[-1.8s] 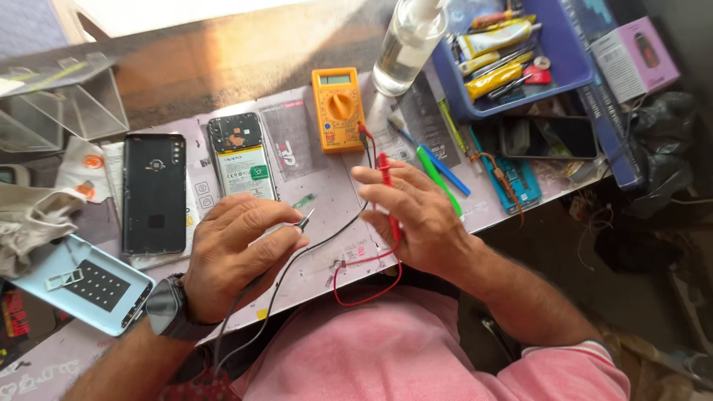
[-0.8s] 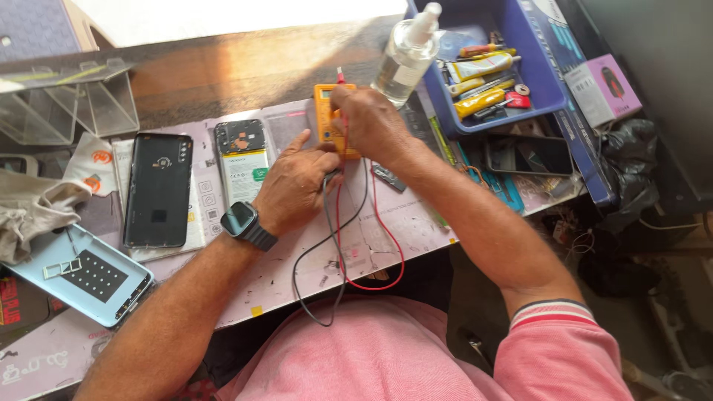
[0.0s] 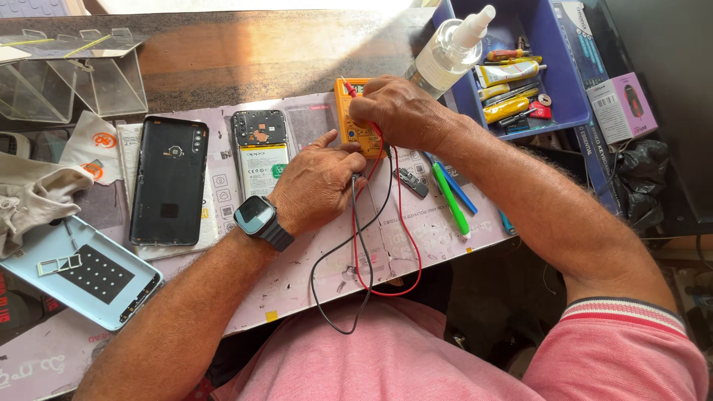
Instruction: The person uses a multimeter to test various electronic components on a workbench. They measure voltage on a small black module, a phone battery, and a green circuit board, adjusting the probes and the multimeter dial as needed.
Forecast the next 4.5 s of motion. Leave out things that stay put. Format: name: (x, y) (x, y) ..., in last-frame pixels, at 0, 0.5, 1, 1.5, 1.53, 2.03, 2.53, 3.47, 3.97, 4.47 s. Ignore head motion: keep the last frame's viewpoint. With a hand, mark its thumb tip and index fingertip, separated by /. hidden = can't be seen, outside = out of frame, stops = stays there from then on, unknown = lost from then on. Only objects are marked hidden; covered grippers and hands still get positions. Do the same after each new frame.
orange digital multimeter: (356, 118) (355, 116) (348, 115) (348, 112) (348, 111) (347, 113) (371, 115) (365, 126) (365, 107) (364, 119)
red test probe with lead: (361, 106) (385, 107) (370, 107) (375, 111) (375, 111) (378, 113) (439, 159) hidden hidden (530, 176)
black test probe with lead: (354, 178) (353, 177) (353, 179) (357, 181) (357, 180) (356, 183) (370, 173) hidden hidden (492, 164)
left hand: (366, 182)/(356, 179) (361, 180)/(352, 178) (354, 180)/(353, 177) (351, 180)/(360, 168) (350, 180)/(360, 168) (356, 183)/(360, 172) (380, 166)/(377, 157) (354, 164)/(366, 82) (362, 142)/(356, 74) (362, 140)/(331, 112)
right hand: (360, 124)/(361, 116) (357, 110)/(378, 97) (352, 110)/(371, 100) (354, 113)/(373, 102) (354, 113)/(372, 102) (355, 115)/(374, 107) (399, 170)/(419, 154) unknown

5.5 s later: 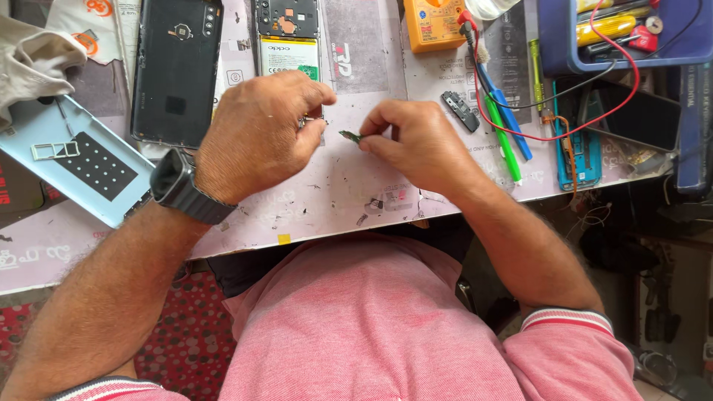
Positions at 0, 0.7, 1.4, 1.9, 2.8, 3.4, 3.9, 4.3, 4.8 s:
small green circuit board: (352, 137) (362, 138) (363, 138) (365, 145) (364, 138) (360, 143) (361, 139) stops
left hand: (320, 122)/(329, 101) (364, 152)/(361, 95) (360, 148)/(366, 97) (357, 158)/(374, 103) (350, 129)/(359, 117) (355, 136)/(354, 124) (352, 133)/(355, 124) (351, 135)/(353, 124) (358, 145)/(356, 111)
right hand: (364, 146)/(368, 137) (383, 139)/(378, 125) (383, 156)/(374, 139) (378, 148)/(384, 129) (388, 154)/(377, 120) (380, 152)/(367, 138) (378, 157)/(372, 138) (378, 152)/(369, 137) (384, 134)/(369, 130)

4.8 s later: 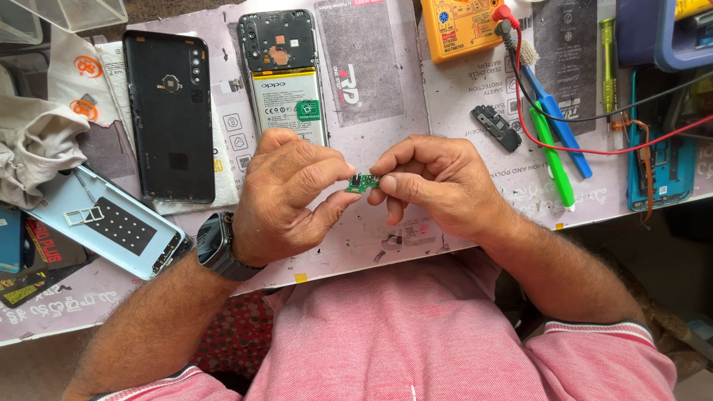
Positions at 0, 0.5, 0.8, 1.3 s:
right hand: (392, 181)/(377, 173) (392, 181)/(376, 172) (385, 201)/(375, 174) (385, 187)/(378, 174)

